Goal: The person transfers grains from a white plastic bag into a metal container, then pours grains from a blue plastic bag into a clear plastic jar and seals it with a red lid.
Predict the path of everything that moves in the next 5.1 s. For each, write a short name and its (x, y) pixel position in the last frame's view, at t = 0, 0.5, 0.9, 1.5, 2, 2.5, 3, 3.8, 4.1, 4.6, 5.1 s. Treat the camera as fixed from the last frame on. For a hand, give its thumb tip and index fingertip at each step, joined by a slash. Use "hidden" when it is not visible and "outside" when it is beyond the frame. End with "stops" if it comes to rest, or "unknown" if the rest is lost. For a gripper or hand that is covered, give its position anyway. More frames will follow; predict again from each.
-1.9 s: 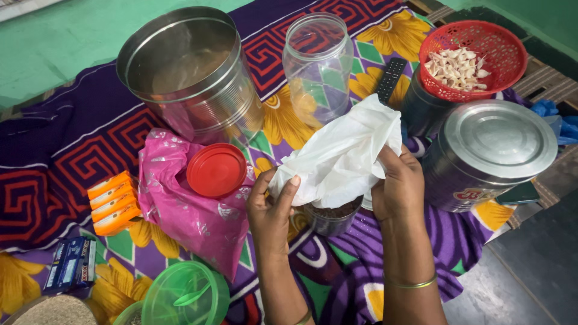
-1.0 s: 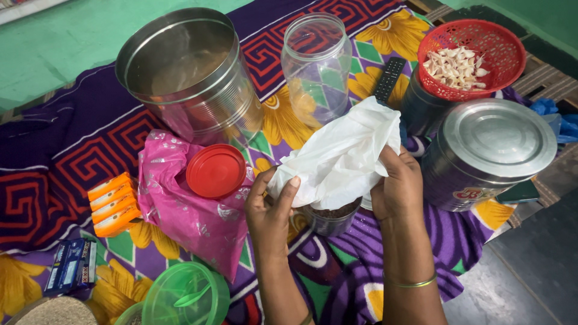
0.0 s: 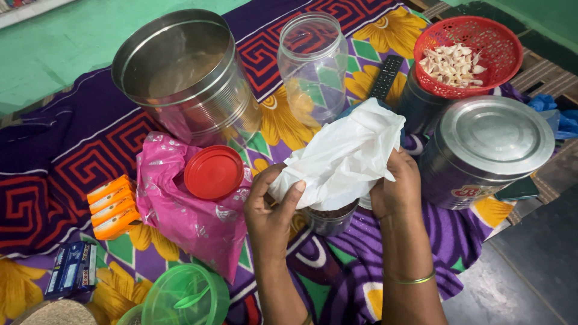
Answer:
left hand: (301, 184)/(289, 169) (303, 185)/(290, 169) (303, 184)/(290, 165) (297, 183)/(279, 163) (287, 185)/(268, 171) (292, 190)/(282, 197) (278, 183)/(275, 188) (281, 180)/(276, 182) (286, 180)/(281, 176) (290, 184)/(283, 175) (307, 185)/(298, 188)

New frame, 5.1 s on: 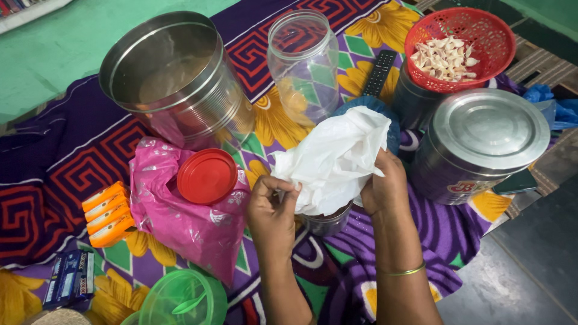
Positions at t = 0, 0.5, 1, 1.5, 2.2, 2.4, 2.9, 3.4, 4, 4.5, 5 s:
white plastic bag: (332, 161) (334, 160) (331, 155) (335, 156) (328, 154) (320, 150) (321, 150) (322, 150) (327, 152) (327, 157) (311, 142)
left hand: (298, 185)/(289, 189) (301, 184)/(289, 185) (254, 180)/(255, 161) (292, 183)/(281, 162) (300, 181)/(283, 184) (298, 181)/(284, 171) (299, 192)/(290, 178) (300, 189)/(293, 177) (291, 195)/(291, 179) (295, 208)/(304, 199) (275, 184)/(270, 175)
right hand: (368, 146)/(358, 136) (372, 145)/(360, 136) (376, 143)/(359, 131) (378, 143)/(365, 133) (374, 144)/(358, 134) (365, 148)/(351, 143) (367, 147)/(354, 139) (371, 148)/(360, 136) (362, 144)/(363, 134) (369, 145)/(359, 131) (373, 133)/(356, 126)

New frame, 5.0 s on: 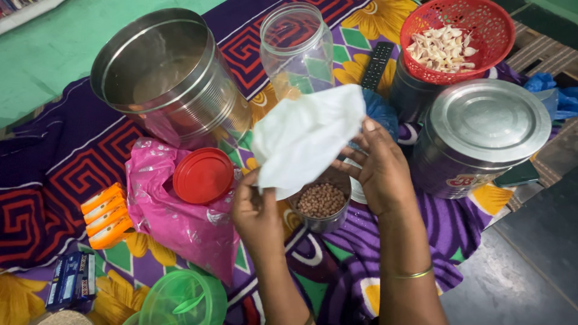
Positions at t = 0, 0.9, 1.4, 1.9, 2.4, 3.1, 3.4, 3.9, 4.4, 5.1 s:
white plastic bag: (307, 135) (290, 127) (297, 137) (297, 154) (269, 160) (268, 142) (274, 142) stops
small steel canister: (322, 202) (322, 202) (322, 202) (322, 202) (322, 202) (322, 202) (322, 202) (299, 191) (324, 191) (334, 190)
small round steel lid: (359, 190) (359, 190) (359, 190) (359, 190) (359, 190) (359, 190) (370, 174) (366, 173) (357, 162) (359, 143)
left hand: (272, 179)/(266, 170) (286, 187)/(274, 165) (216, 199)/(193, 178) (270, 174)/(259, 168) (225, 192)/(217, 180) (263, 181)/(234, 179) (283, 177)/(275, 167) (263, 193)/(258, 176) (300, 191)/(295, 171) (316, 193)/(306, 170)
right hand: (370, 124)/(353, 117) (301, 160)/(305, 128) (334, 153)/(330, 129) (339, 149)/(333, 132) (360, 131)/(353, 121) (375, 145)/(377, 134) (348, 178)/(359, 173) (372, 163)/(397, 141) (376, 148)/(382, 139) (399, 127)/(402, 120)

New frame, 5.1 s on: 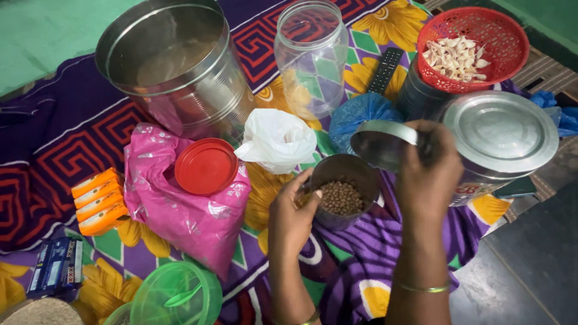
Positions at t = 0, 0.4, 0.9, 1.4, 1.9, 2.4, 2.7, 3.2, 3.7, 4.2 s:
small steel canister: (341, 191) (338, 193) (337, 193) (351, 190) (364, 189) (353, 189) (346, 189) (343, 186) (362, 189) (419, 178)
small round steel lid: (385, 144) (346, 157) (342, 165) (353, 176) (359, 176) (351, 178) (345, 178) (342, 174) (358, 174) (428, 161)
left hand: (319, 194)/(311, 171) (316, 185)/(308, 170) (358, 219)/(313, 149) (359, 222)/(331, 159) (358, 221)/(334, 155) (361, 219)/(335, 157) (357, 222)/(328, 157) (356, 216)/(304, 150) (326, 209)/(307, 158) (342, 187)/(329, 154)
right hand: (409, 134)/(412, 127) (353, 165)/(356, 144) (340, 195)/(335, 167) (371, 155)/(382, 136) (359, 180)/(371, 148) (358, 194)/(364, 151) (355, 192)/(359, 153) (328, 204)/(342, 154) (335, 218)/(338, 148) (380, 197)/(419, 129)

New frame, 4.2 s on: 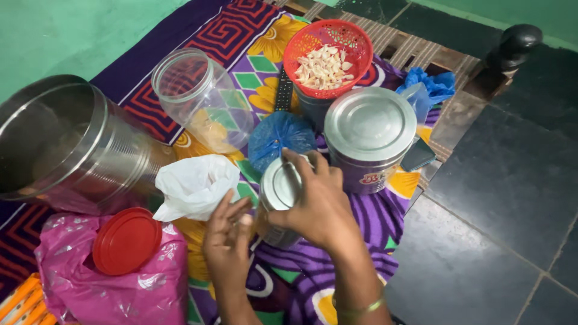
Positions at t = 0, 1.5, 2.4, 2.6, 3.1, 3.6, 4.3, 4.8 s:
small steel canister: (284, 200) (282, 172) (397, 32) (381, 56) stops
small round steel lid: (287, 182) (323, 171) (420, 19) (387, 43) (380, 45) stops
left hand: (249, 219)/(230, 193) (219, 223)/(202, 197) (268, 201)/(260, 189) (267, 201)/(258, 187) (261, 203)/(250, 189) (245, 206)/(233, 194) (233, 209)/(200, 197) (198, 231)/(198, 219)
right hand: (273, 222)/(288, 149) (288, 220)/(332, 117) (396, 47)/outside (371, 74)/(392, 18) (370, 53)/(381, 7) (211, 190)/(207, 162) (271, 183)/(270, 164) (270, 180)/(285, 150)

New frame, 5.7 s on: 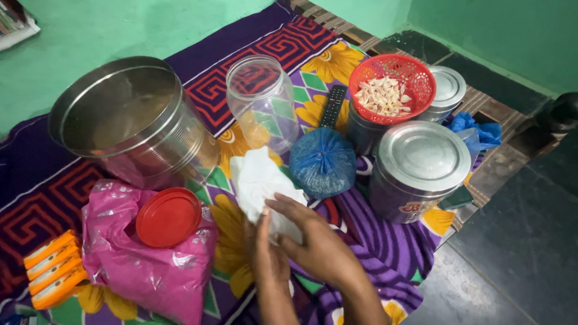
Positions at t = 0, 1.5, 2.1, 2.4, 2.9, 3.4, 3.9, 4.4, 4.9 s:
white plastic bag: (265, 188) (274, 208) (374, 166) outside (505, 96) (490, 107) (473, 115) stops
clear plastic jar: (263, 105) (263, 105) (263, 105) (263, 105) (263, 105) (263, 105) (263, 105) (256, 109) (256, 185)
left hand: (265, 213)/(256, 196) (280, 222)/(256, 201) (337, 231)/(316, 191) (292, 211)/(285, 201) (276, 214)/(274, 205) (280, 211)/(275, 203) (259, 214)/(257, 206) (233, 218)/(231, 210) (219, 216)/(218, 208)
right hand: (283, 237)/(272, 200) (302, 211)/(314, 180) (382, 191)/(407, 164) (564, 173)/outside (505, 113)/(512, 95) (506, 106)/(504, 90) (323, 152)/(322, 135) (248, 121)/(241, 97) (243, 208)/(232, 192)

